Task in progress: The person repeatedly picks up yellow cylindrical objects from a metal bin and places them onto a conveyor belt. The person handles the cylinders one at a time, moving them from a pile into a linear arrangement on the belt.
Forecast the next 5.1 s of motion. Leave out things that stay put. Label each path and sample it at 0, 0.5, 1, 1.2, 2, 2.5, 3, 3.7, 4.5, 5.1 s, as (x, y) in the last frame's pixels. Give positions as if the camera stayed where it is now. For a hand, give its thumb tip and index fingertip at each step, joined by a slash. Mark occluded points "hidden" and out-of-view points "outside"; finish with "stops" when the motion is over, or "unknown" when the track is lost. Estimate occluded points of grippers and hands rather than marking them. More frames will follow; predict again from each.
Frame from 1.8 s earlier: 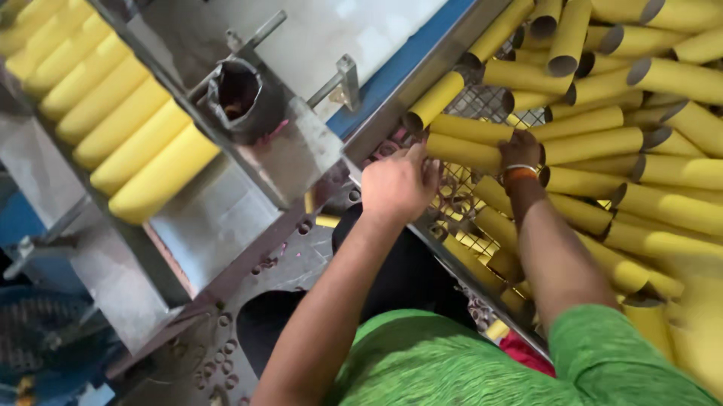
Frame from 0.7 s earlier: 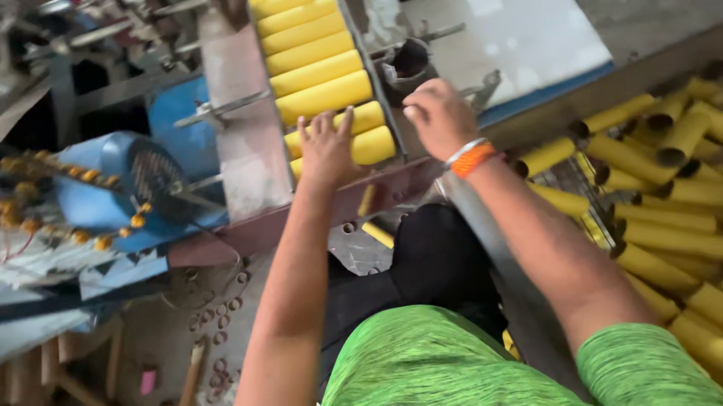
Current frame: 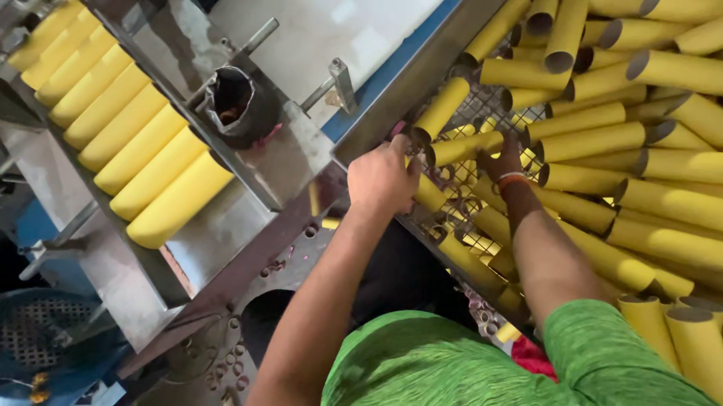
yellow cardboard tube: (441, 109) (430, 106) (411, 138) (422, 142) (178, 213) (144, 178) stops
yellow cardboard tube: (465, 148) (435, 143) (439, 193) (437, 180) (224, 219) (125, 153) stops
yellow cardboard tube: hidden hidden hidden hidden hidden (453, 193) (452, 216) (473, 201) (183, 206) (142, 178)
yellow cardboard tube: hidden hidden hidden hidden hidden (508, 207) (508, 207) (508, 219) (203, 232) (172, 207)
left hand: (422, 161)/(405, 152) (413, 151)/(394, 146) (416, 154)/(400, 133) (421, 176)/(399, 118) (244, 235)/(174, 182) (293, 214)/(254, 164) (435, 181)/(418, 169) (435, 189)/(415, 146) (238, 239)/(168, 182) (441, 219)/(430, 169)
right hand: (475, 148)/(498, 126) (443, 97)/(453, 71) (431, 150)/(427, 132) (465, 138)/(463, 122) (228, 183)/(219, 171) (471, 135)/(468, 125) (444, 179)/(429, 154) (482, 170)/(475, 167) (206, 174)/(200, 163) (460, 223)/(460, 199)

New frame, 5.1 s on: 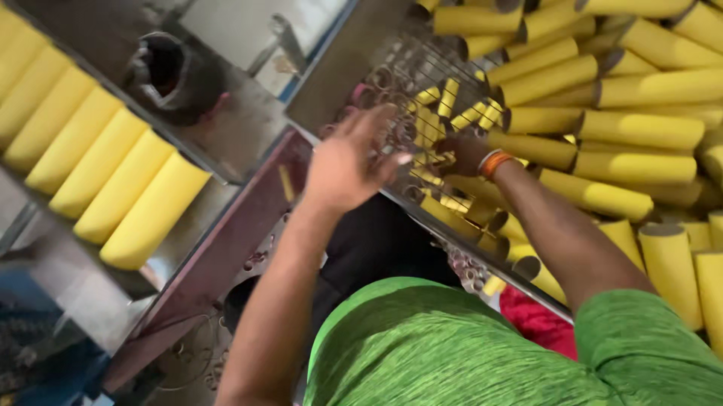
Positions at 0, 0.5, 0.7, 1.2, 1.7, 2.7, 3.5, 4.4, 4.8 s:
yellow cardboard tube: (450, 217) (450, 217) (450, 217) (424, 191) (384, 153) (158, 207) (75, 178) stops
yellow cardboard tube: hidden (513, 183) (504, 181) (468, 201) (415, 232) (11, 122) (74, 130) (102, 197) (102, 197)
yellow cardboard tube: hidden hidden hidden hidden hidden hidden hidden (437, 151) (452, 152)
yellow cardboard tube: hidden hidden hidden hidden hidden hidden hidden (390, 134) (404, 112)
left hand: (405, 160)/(386, 109) (426, 136)/(407, 120) (424, 135)/(406, 115) (410, 145)/(395, 126) (395, 183)/(356, 123) (188, 211)/(146, 195) (178, 215)/(132, 207) (366, 163)/(354, 134) (384, 129)/(365, 124)
right hand: (437, 175)/(435, 152) (461, 149)/(450, 142) (478, 151)/(472, 137) (435, 195)/(426, 197) (423, 144)/(417, 136) (29, 12)/(8, 26) (57, 20)/(33, 16) (447, 125)/(449, 111) (415, 114)/(414, 111)

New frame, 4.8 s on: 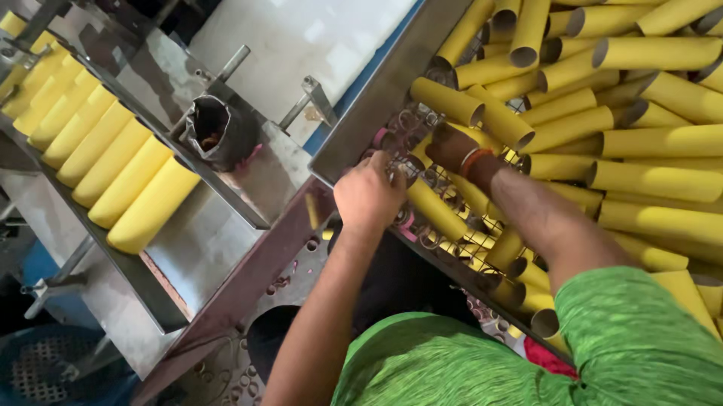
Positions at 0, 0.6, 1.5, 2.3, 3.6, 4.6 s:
yellow cardboard tube: (469, 189) (447, 194) (187, 211) (146, 193) stops
yellow cardboard tube: (423, 152) (414, 163) (198, 237) (166, 215) stops
yellow cardboard tube: (446, 101) (446, 101) (446, 101) (437, 116) (261, 191) (190, 245)
yellow cardboard tube: (499, 116) (499, 116) (499, 116) (478, 140) (408, 181) (561, 240)
left hand: (403, 167)/(386, 163) (396, 169)/(375, 149) (224, 249)/(176, 210) (415, 169)/(397, 157) (278, 212)/(236, 186) (201, 260)/(162, 231)
right hand: (433, 152)/(432, 150) (417, 157)/(415, 154) (230, 194)/(224, 171) (441, 171)/(462, 133) (393, 199)/(383, 121) (337, 144)/(339, 120)

